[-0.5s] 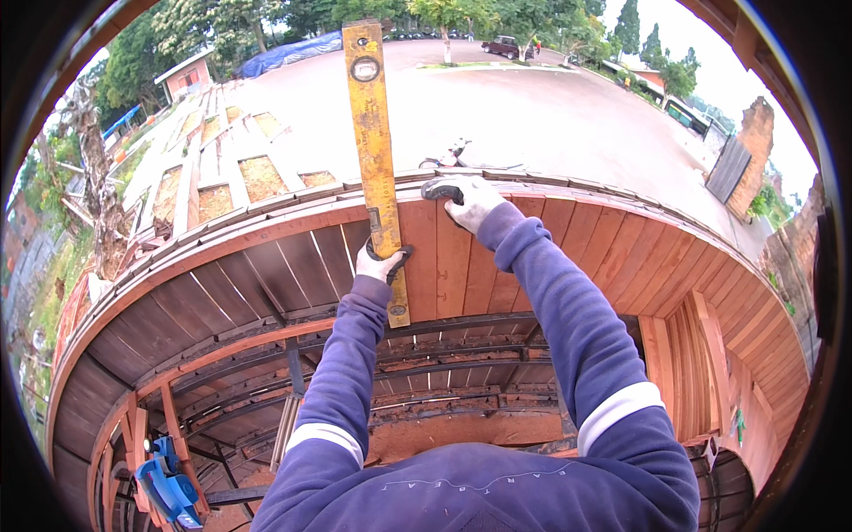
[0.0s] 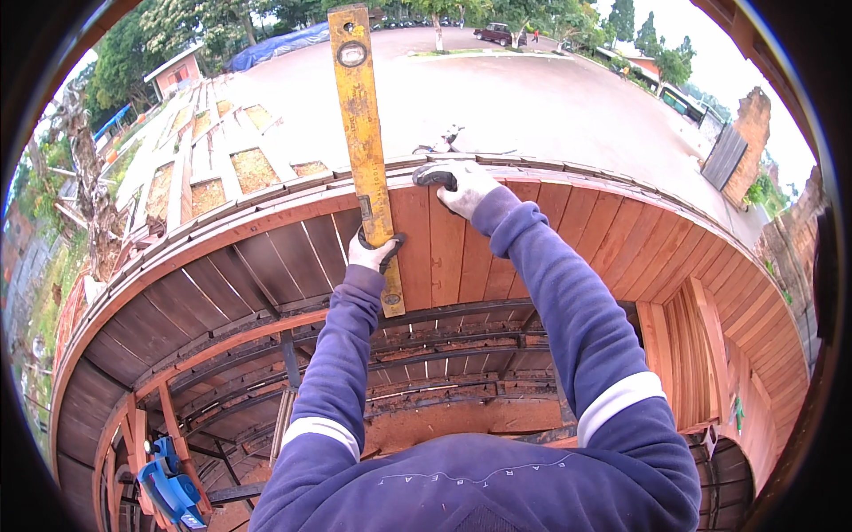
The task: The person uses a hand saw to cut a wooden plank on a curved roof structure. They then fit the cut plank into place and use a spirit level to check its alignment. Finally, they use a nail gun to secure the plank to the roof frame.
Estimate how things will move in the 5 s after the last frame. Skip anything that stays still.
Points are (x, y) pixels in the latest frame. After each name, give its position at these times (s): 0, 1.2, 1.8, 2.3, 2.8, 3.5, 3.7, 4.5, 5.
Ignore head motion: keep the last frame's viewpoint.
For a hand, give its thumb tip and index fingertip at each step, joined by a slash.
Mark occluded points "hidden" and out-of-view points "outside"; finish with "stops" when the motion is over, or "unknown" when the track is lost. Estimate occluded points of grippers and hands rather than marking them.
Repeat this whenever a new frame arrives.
left hand: (393, 242)/(383, 224) (397, 256)/(386, 243) (395, 258)/(386, 243) (394, 254)/(386, 240) (395, 253)/(386, 242) (395, 258)/(386, 242) stops

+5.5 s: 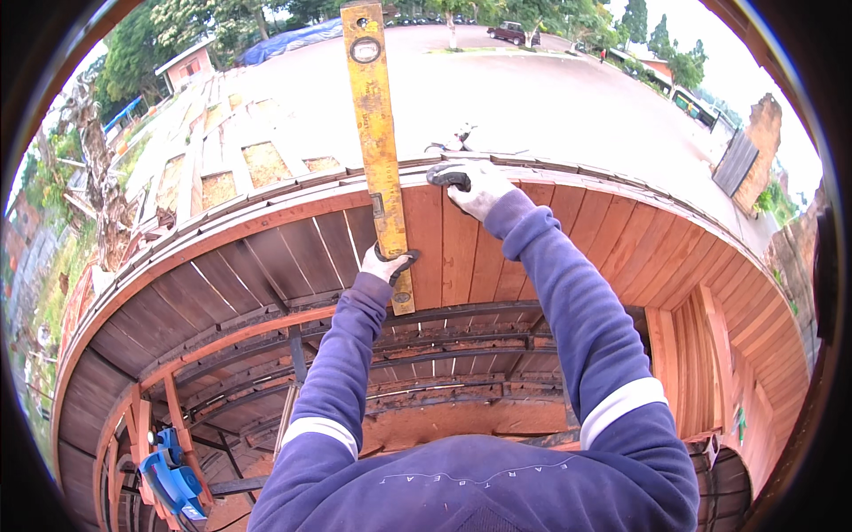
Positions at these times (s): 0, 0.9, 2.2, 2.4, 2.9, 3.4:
right hand: (453, 190)/(446, 177) (447, 195)/(438, 177) (441, 193)/(437, 174) (442, 192)/(438, 172) (430, 202)/(434, 179) (434, 205)/(425, 177)

